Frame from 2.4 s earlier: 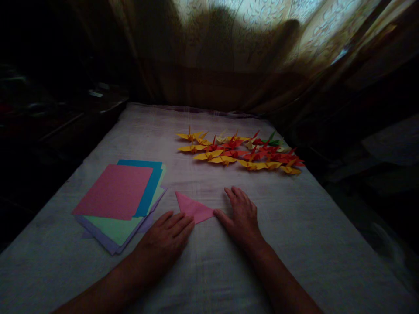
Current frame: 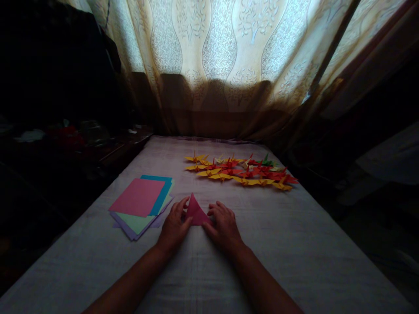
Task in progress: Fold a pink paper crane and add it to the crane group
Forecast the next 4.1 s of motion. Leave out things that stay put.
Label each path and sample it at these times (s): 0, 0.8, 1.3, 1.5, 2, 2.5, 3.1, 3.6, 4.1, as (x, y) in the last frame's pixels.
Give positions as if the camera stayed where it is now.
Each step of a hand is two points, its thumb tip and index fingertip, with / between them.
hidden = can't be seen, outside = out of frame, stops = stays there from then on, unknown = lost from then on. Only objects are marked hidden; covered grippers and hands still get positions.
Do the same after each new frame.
folded pink origami paper: (196, 213) (202, 192) (194, 188) (196, 202) (199, 202) (199, 204) (201, 205) stops
left hand: (188, 217)/(189, 198) (199, 197)/(197, 191) (196, 190)/(193, 192) (196, 192)/(193, 193) (198, 194)/(196, 194) (197, 195)/(196, 194) (197, 198)/(196, 190) (199, 206)/(200, 193) (195, 201)/(199, 192)
right hand: (206, 223)/(206, 216) (206, 198)/(203, 199) (195, 197)/(195, 201) (196, 199)/(197, 204) (200, 202)/(198, 203) (197, 201)/(196, 194) (207, 200)/(200, 200) (210, 201)/(205, 205) (210, 202)/(205, 202)

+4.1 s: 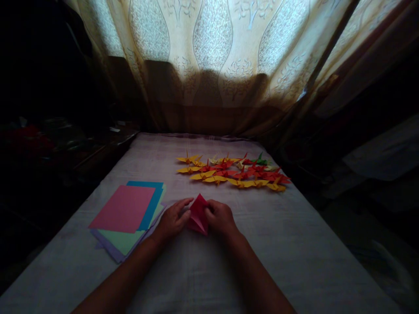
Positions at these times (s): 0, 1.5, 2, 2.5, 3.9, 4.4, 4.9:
left hand: (189, 211)/(193, 200) (194, 219)/(198, 202) (197, 216)/(197, 197) (189, 216)/(199, 208) (195, 235)/(202, 223) (195, 235)/(205, 218) (190, 249)/(198, 230)
right hand: (205, 210)/(200, 210) (200, 205)/(207, 191) (206, 207)/(200, 204) (211, 219)/(203, 212) (215, 223)/(206, 213) (202, 215)/(199, 205) (203, 214)/(201, 203)

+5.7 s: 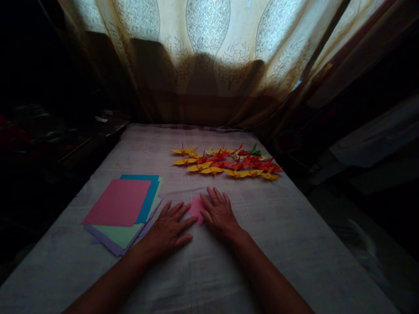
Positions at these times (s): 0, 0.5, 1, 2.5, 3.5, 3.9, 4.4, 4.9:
folded pink origami paper: (197, 209) (200, 210) (199, 209) (187, 211) (190, 212) (190, 210) stops
left hand: (190, 237)/(197, 219) (189, 237)/(197, 219) (197, 198)/(199, 194) (176, 226)/(182, 218) (179, 227)/(182, 218) (192, 225)/(191, 225) (179, 217)/(184, 217) (184, 223)/(186, 219)
right hand: (201, 210)/(200, 195) (208, 220)/(206, 204) (204, 227)/(201, 215) (186, 229)/(183, 210) (199, 235)/(196, 213) (198, 231)/(196, 212) (202, 221)/(196, 208) (199, 220)/(196, 211)

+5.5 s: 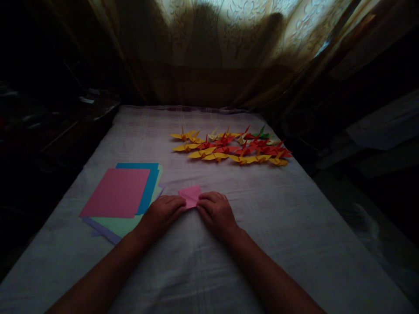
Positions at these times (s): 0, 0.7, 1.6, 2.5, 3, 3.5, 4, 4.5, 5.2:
left hand: (184, 208)/(185, 206) (183, 203)/(186, 203) (184, 206)/(185, 207) (185, 202)/(187, 202) (190, 216)/(192, 206) (190, 216)/(192, 205) (190, 215)/(192, 205) (189, 214)/(192, 205) (179, 215)/(183, 205)
right hand: (198, 206)/(196, 206) (200, 205)/(198, 206) (198, 205)/(196, 206) (205, 201)/(205, 204) (205, 202)/(205, 205) (203, 201)/(204, 205) (206, 201)/(203, 199) (197, 201)/(201, 189) (203, 201)/(203, 191)

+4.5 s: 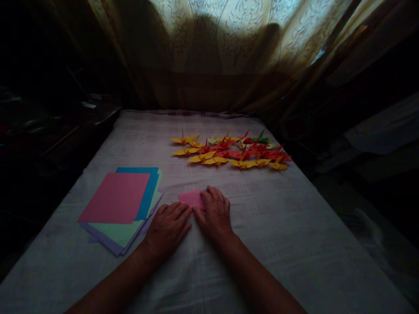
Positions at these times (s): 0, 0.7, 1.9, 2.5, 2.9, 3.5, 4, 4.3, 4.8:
left hand: (189, 220)/(192, 210) (179, 220)/(183, 210) (187, 217)/(188, 206) (188, 210)/(192, 200) (188, 207)/(193, 204) (190, 214)/(192, 209) (182, 218)/(187, 214) (179, 221)/(186, 213) (176, 222)/(190, 213)
right hand: (197, 206)/(201, 194) (203, 206)/(203, 195) (198, 193)/(193, 188) (208, 209)/(200, 205) (209, 207)/(201, 203) (205, 210)/(199, 205) (201, 210)/(198, 210) (199, 205)/(198, 207) (199, 202)/(199, 204)

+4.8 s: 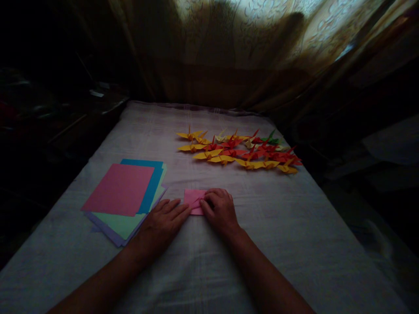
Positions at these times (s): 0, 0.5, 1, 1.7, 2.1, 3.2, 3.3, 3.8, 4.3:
left hand: (178, 219)/(192, 211) (176, 219)/(191, 213) (179, 219)/(192, 212) (180, 217)/(192, 212) (185, 221)/(192, 211) (189, 217)/(193, 213) stops
right hand: (203, 200)/(202, 203) (202, 199)/(203, 203) (204, 199)/(203, 202) (206, 199)/(206, 201) (192, 217)/(190, 198) (208, 206)/(207, 192) (213, 203)/(208, 190) (213, 202)/(206, 192) (204, 204)/(199, 200)

